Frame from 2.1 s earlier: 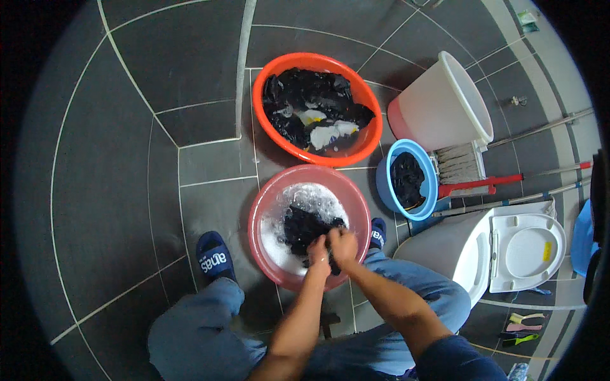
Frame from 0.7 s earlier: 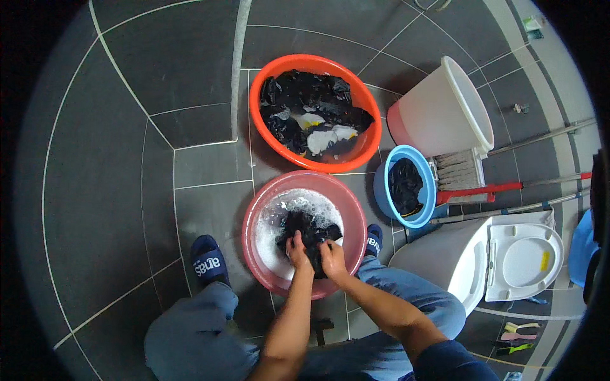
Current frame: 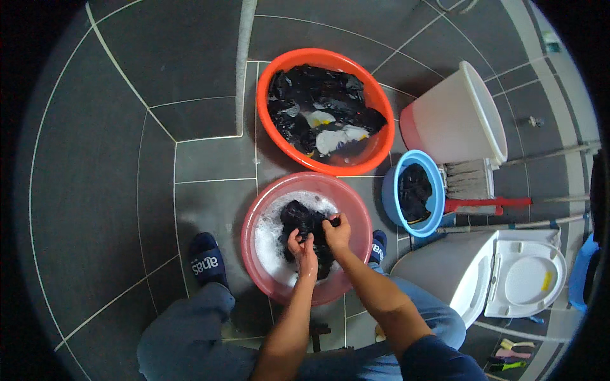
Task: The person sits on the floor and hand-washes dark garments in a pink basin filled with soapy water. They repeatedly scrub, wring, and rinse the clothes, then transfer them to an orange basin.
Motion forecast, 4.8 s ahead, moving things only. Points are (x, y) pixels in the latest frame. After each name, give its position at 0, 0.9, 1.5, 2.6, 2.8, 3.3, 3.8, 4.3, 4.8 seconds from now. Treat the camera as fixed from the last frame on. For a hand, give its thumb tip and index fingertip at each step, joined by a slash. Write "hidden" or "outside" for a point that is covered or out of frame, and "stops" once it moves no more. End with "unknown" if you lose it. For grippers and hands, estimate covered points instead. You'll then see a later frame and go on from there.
wet black garment: (305, 229) (308, 233) (305, 229) (311, 238) (320, 243) (345, 255) (334, 256) (316, 253) (319, 250)
left hand: (312, 234)/(294, 229) (308, 236)/(317, 237) (298, 233)/(299, 228) (324, 232)/(330, 234) (316, 223)/(324, 222) (326, 240)/(327, 236) (310, 244)/(320, 242) (309, 242)/(310, 240) (309, 239)/(310, 241)
right hand: (329, 220)/(334, 219) (327, 235)/(330, 238) (316, 228)/(322, 215) (347, 233)/(347, 235) (347, 237)/(342, 230) (375, 253)/(392, 222) (324, 275)/(329, 272) (322, 259)/(320, 258) (319, 274)/(323, 270)

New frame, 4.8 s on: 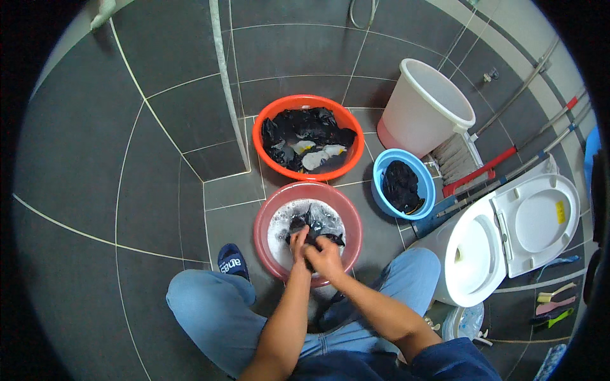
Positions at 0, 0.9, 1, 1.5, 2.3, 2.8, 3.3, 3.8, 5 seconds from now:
wet black garment: (311, 231) (310, 236) (324, 230) (308, 235) (314, 255) (314, 233) (308, 235) (308, 227) (318, 232)
left hand: (304, 227)/(307, 230) (307, 227)/(310, 225) (317, 228)/(325, 229) (277, 219)/(281, 218) (314, 232)/(306, 221) (316, 226)/(313, 226) (320, 227)/(326, 227) (334, 222)/(319, 210) (296, 195)/(300, 194)
right hand: (310, 244)/(315, 244) (311, 255)/(317, 250) (326, 231)/(333, 235) (325, 228)/(325, 228) (317, 229)/(329, 220) (329, 215)/(333, 215) (329, 222)/(331, 229) (338, 201)/(336, 209) (329, 221)/(336, 210)

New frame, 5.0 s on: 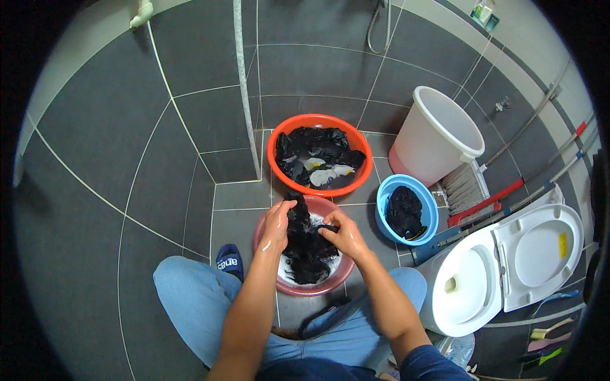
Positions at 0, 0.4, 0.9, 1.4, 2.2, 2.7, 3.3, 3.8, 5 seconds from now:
wet black garment: (307, 240) (314, 244) (316, 239) (324, 238) (324, 242) (318, 244) (294, 241) (308, 252) (304, 244)
left hand: (291, 203)/(296, 202) (316, 217)/(321, 216) (303, 223)/(308, 214) (324, 234)/(315, 213) (318, 237)/(324, 231) (310, 217)/(314, 227) (288, 246)/(293, 252) (301, 232)/(292, 233) (312, 229)/(316, 234)
right hand: (319, 231)/(327, 221) (319, 220)/(320, 218) (338, 206)/(333, 211) (344, 207)/(335, 208) (347, 207)/(346, 215) (338, 209)/(344, 223) (296, 249)/(296, 257) (314, 225)/(321, 232) (316, 232)/(322, 232)

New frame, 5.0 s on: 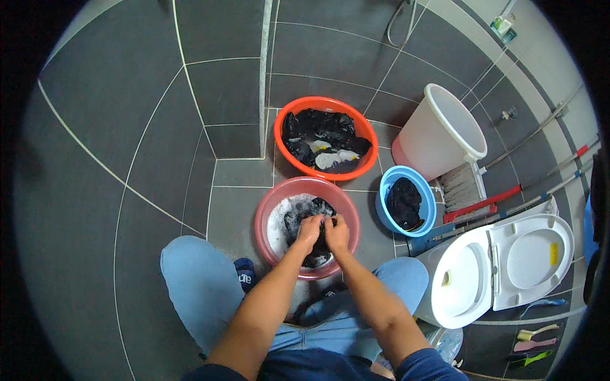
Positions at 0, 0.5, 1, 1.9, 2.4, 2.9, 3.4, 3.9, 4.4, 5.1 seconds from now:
wet black garment: (312, 227) (309, 221) (315, 228) (310, 227) (318, 227) (311, 224) (301, 228) (312, 226) (315, 255) (308, 220)
left hand: (321, 212)/(324, 217) (309, 213)/(321, 216) (319, 225)/(325, 228) (322, 213)/(322, 216) (314, 208)/(316, 212) (319, 208)/(322, 208) (304, 223)/(320, 223) (312, 226)/(301, 211) (316, 233)/(310, 223) (317, 212)/(317, 212)
right hand: (327, 215)/(330, 216) (316, 221)/(322, 221) (331, 224)/(333, 233) (330, 222)/(331, 225) (333, 221)/(335, 228) (327, 226)/(329, 218) (304, 236)/(312, 235) (317, 226)/(329, 214) (327, 244)/(329, 245) (314, 231)/(319, 233)

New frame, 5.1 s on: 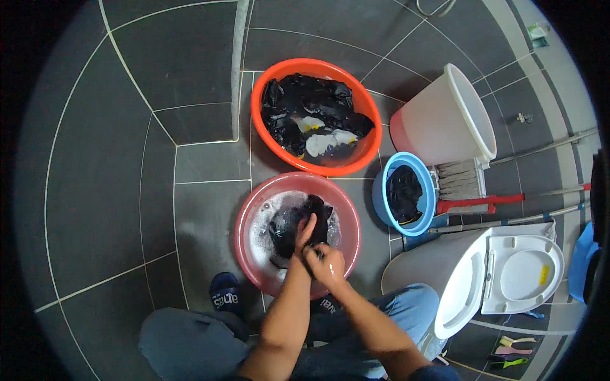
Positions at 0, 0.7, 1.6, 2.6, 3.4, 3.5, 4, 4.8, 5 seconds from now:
wet black garment: (301, 228) (309, 232) (310, 240) (315, 251) (304, 234) (305, 239) (301, 232) (313, 235) (309, 246)
left hand: (311, 216)/(309, 212) (305, 235)/(305, 234) (292, 226)/(302, 223) (311, 228)/(306, 224) (296, 231)/(306, 228) (300, 228)/(308, 230) (309, 226)/(302, 207) (321, 226)/(305, 223) (311, 231)/(303, 218)
right hand: (311, 248)/(315, 246) (337, 231)/(331, 225) (327, 222)/(333, 226) (327, 242)/(332, 229) (307, 245)/(311, 241) (318, 228)/(323, 228) (313, 236)/(325, 218) (327, 234)/(325, 236) (303, 268)/(307, 262)

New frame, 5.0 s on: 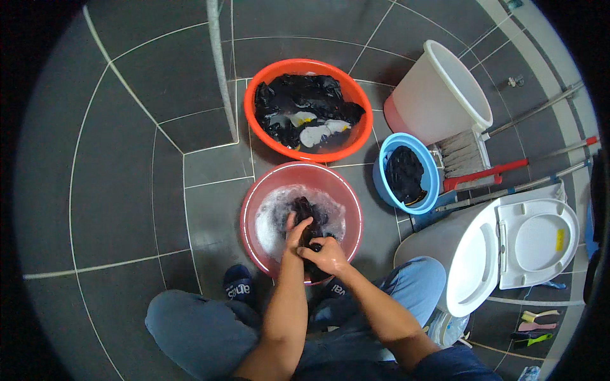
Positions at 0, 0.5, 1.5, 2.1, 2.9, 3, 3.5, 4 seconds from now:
wet black garment: (309, 231) (307, 231) (313, 211) (316, 224) (326, 207) (323, 211) (309, 222) (322, 225)
left hand: (310, 217)/(302, 206) (299, 217)/(300, 212) (288, 186)/(298, 183) (270, 195)/(294, 186) (321, 195)/(324, 192) (302, 196)/(310, 194) (306, 202)/(315, 208) (318, 205)/(324, 207)
right hand: (302, 251)/(308, 246) (333, 219)/(319, 221) (344, 213)/(334, 191) (350, 214)/(345, 186) (352, 186)/(350, 185) (350, 190)/(347, 191) (324, 201)/(327, 206) (351, 198)/(354, 204)

